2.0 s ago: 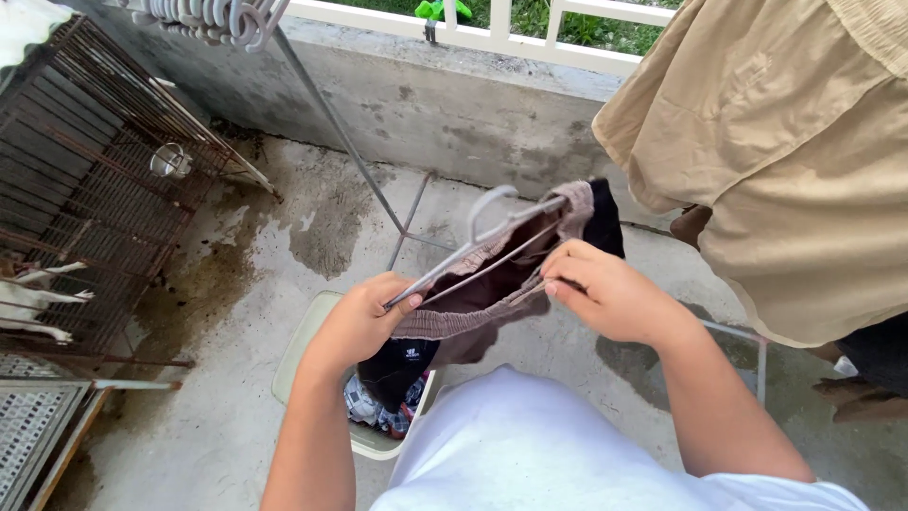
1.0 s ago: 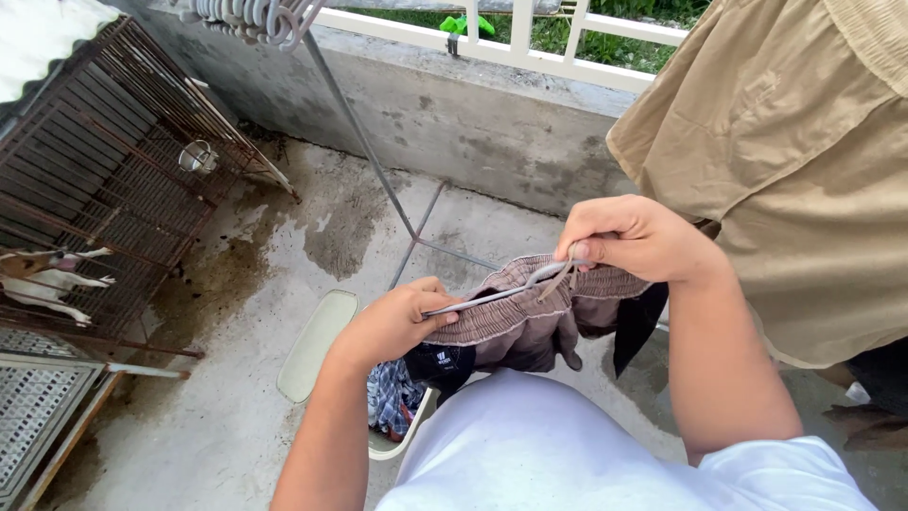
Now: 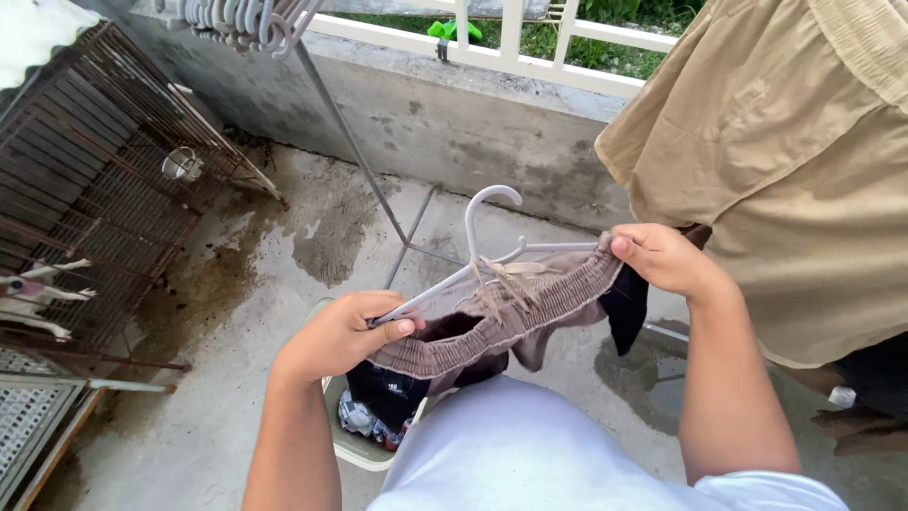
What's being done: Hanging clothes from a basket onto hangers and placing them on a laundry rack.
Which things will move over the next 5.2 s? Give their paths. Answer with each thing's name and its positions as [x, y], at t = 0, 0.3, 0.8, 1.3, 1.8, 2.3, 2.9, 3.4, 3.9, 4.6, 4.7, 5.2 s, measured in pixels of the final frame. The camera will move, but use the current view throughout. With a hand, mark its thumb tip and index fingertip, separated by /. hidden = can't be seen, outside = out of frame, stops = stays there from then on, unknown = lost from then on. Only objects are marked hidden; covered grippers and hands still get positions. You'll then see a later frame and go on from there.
brown shorts with black side panels: [504, 319] [498, 316] [503, 236] [638, 64] outside [514, 171] stops
gray plastic hanger: [480, 265] [483, 232] [549, 190] outside outside outside hidden hidden hidden hidden hidden hidden
pink polka-dot shorts: hidden hidden hidden hidden hidden hidden [449, 364] [449, 364] [455, 370] [418, 372] [409, 373] [389, 359]
left hand: [413, 325]/[419, 324] [436, 296]/[437, 296] [552, 299]/[553, 250] [828, 107]/[795, 39] outside [777, 84]/outside [411, 453]/[408, 464] outside [409, 475]/[414, 483] [416, 477]/[418, 484] [417, 468]/[418, 475] [414, 396]/[378, 398]
right hand: [613, 238]/[615, 249] [569, 234]/[589, 217] [531, 245]/[551, 195] [773, 15]/outside outside outside [458, 339]/[455, 331] [487, 370]/[492, 367] [448, 374]/[447, 370] [414, 377]/[423, 369] [407, 374]/[415, 370] [359, 335]/[367, 320]

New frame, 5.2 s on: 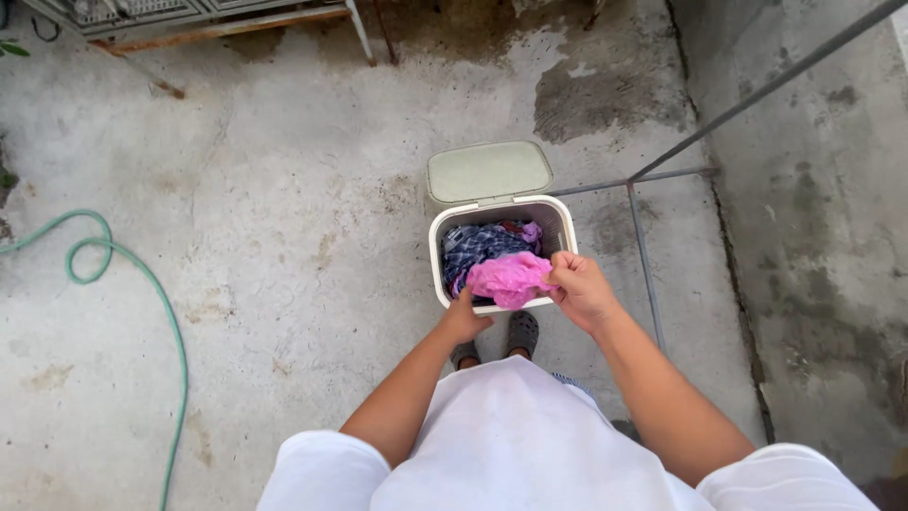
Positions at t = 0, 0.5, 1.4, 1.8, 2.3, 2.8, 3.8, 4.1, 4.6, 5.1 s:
pink polka-dot shorts: [511, 278] [543, 255] [455, 194] [477, 202] [525, 229] [575, 221] [518, 287] [503, 285] [535, 253] [538, 232]
left hand: [491, 320]/[468, 284] [502, 251]/[488, 248] [485, 172]/[511, 175] [482, 196]/[501, 193] [453, 256]/[460, 246] [548, 251]/[548, 200] [473, 284]/[451, 265] [458, 251]/[459, 244] [457, 274]/[473, 258] [457, 203]/[441, 205]
right hand: [546, 273]/[566, 274] [654, 280]/[656, 284] [513, 307]/[507, 302] [586, 215]/[567, 199] [654, 193]/[634, 163] [638, 211]/[623, 184] [592, 298]/[608, 297] [550, 318]/[560, 321] [614, 231]/[649, 198] [645, 248]/[688, 215]

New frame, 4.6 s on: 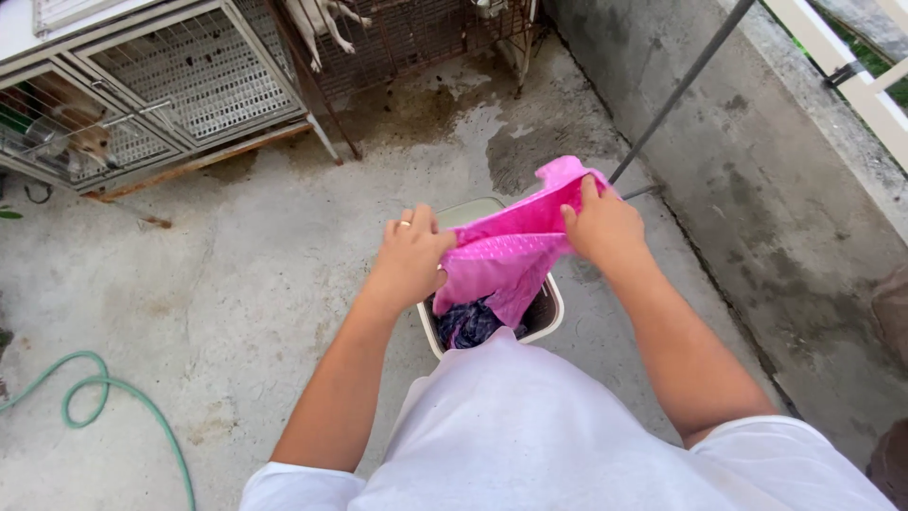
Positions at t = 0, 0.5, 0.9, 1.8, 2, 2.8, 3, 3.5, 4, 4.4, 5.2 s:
pink polka-dot shorts: [511, 253] [504, 225] [523, 231] [639, 269] [687, 227] [818, 162] [775, 194] [583, 261] [574, 322] [730, 483] outside
gray plastic hanger: hidden hidden hidden outside outside outside outside [797, 168] [812, 328] outside outside
left hand: [443, 268]/[453, 253] [428, 200]/[416, 206] [427, 190]/[429, 188] [675, 227]/[632, 227] [763, 164]/[729, 133] [876, 43]/[852, 69] [782, 91]/[771, 111] [577, 209]/[578, 211] [616, 287]/[592, 289] [769, 440]/[727, 416] outside
right hand: [565, 213]/[586, 183] [578, 203]/[605, 174] [580, 229]/[613, 190] [769, 174]/[747, 166] outside/[882, 59] outside outside [775, 215]/[753, 244] [801, 341]/[821, 340] outside outside

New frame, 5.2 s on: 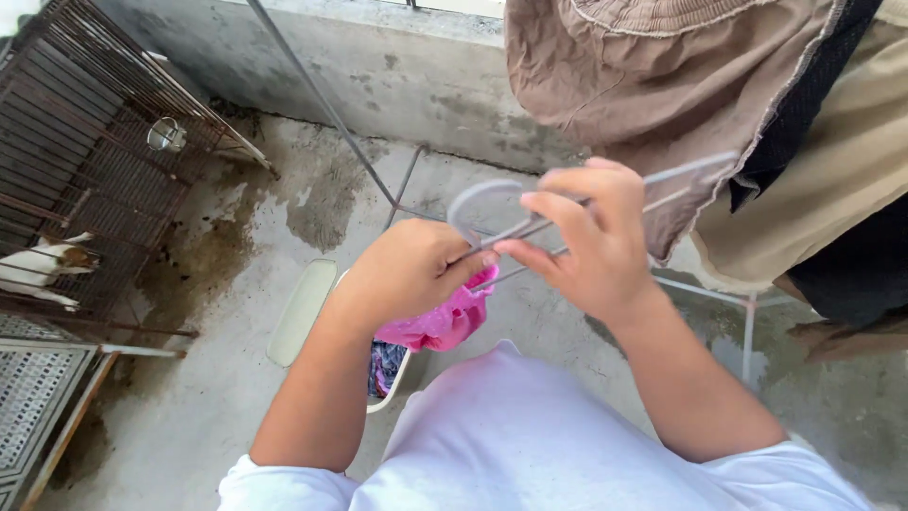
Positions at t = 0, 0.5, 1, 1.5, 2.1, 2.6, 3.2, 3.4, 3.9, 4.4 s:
pink polka-dot shorts: [447, 315] [457, 292] [562, 281] [553, 295] [528, 273] [543, 250] [540, 267] [507, 267] [450, 276] [425, 148]
gray plastic hanger: [546, 227] [510, 161] [574, 247] [548, 254] [541, 198] [581, 155] [546, 182] [499, 176] [456, 215] [429, 21]
left hand: [493, 269]/[467, 269] [467, 217]/[435, 231] [490, 274]/[461, 274] [510, 270]/[471, 264] [433, 236]/[429, 185] [375, 217]/[367, 188] [407, 223]/[408, 210] [369, 228]/[378, 218] [350, 304]/[381, 277] [395, 117]/[413, 88]
right hand: [507, 246]/[548, 224] [511, 253]/[491, 246] [734, 243]/[720, 216] [651, 271]/[639, 247] [684, 211]/[723, 242] [731, 209]/[772, 233] [727, 208]/[765, 209] [726, 171]/[691, 190] [615, 131]/[590, 157] [457, 47]/[466, 25]

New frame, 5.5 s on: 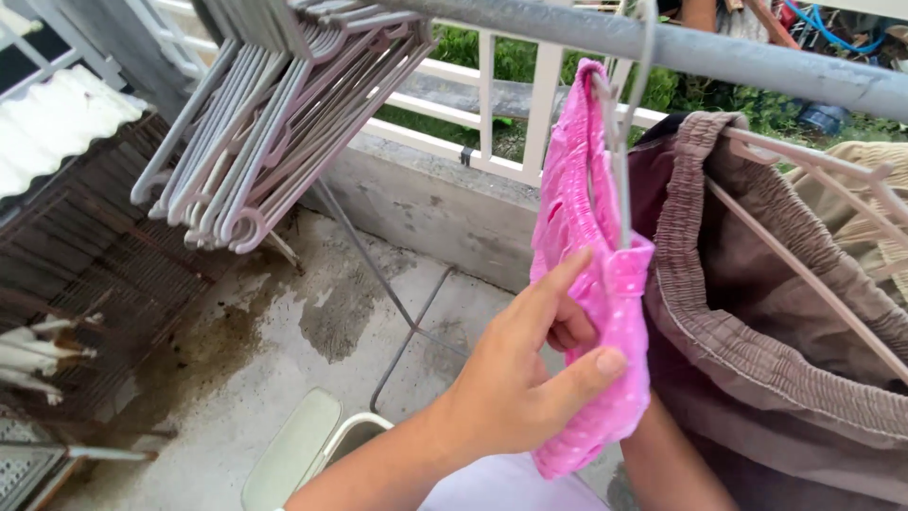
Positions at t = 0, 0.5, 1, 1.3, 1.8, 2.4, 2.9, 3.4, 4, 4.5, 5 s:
pink polka-dot shorts: [589, 270] [583, 309] stops
left hand: [604, 353]/[580, 256] outside outside outside outside outside outside outside outside/[264, 510] [257, 487]/[286, 477] outside/[255, 489]
right hand: [577, 319]/[557, 324] [589, 505]/outside [473, 477]/[485, 486] [457, 506]/[462, 504] outside/[433, 507] outside outside [370, 463]/[370, 457] [331, 494]/[312, 484] [419, 461]/[410, 451] outside

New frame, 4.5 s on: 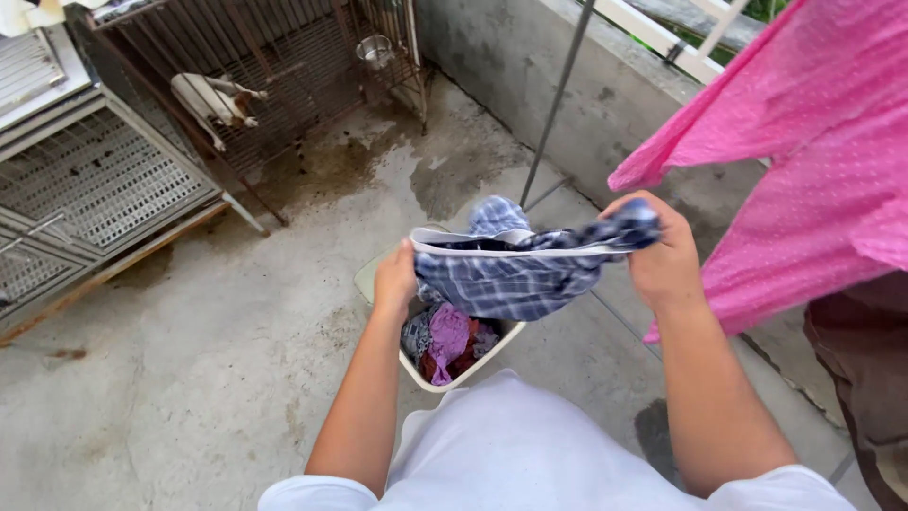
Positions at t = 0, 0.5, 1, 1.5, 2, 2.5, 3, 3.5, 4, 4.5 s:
blue plaid boxer shorts: [522, 267] [585, 336] [736, 374] [878, 402] outside outside [760, 465] [789, 431] [703, 390] [766, 410]
left hand: [406, 240]/[421, 249] [505, 222]/[489, 186] [633, 242]/[641, 242] [748, 219]/[761, 213] [678, 243]/[714, 216] [717, 299]/[709, 283] [774, 366]/[776, 359] [627, 297]/[638, 289] [618, 257]/[633, 241] [838, 307]/[857, 302]
right hand: [632, 219]/[619, 214] [671, 360]/[686, 342] [729, 399]/[781, 418] [856, 445]/outside outside outside outside/[671, 453] [855, 421]/[865, 408] outside [637, 427]/[643, 389]

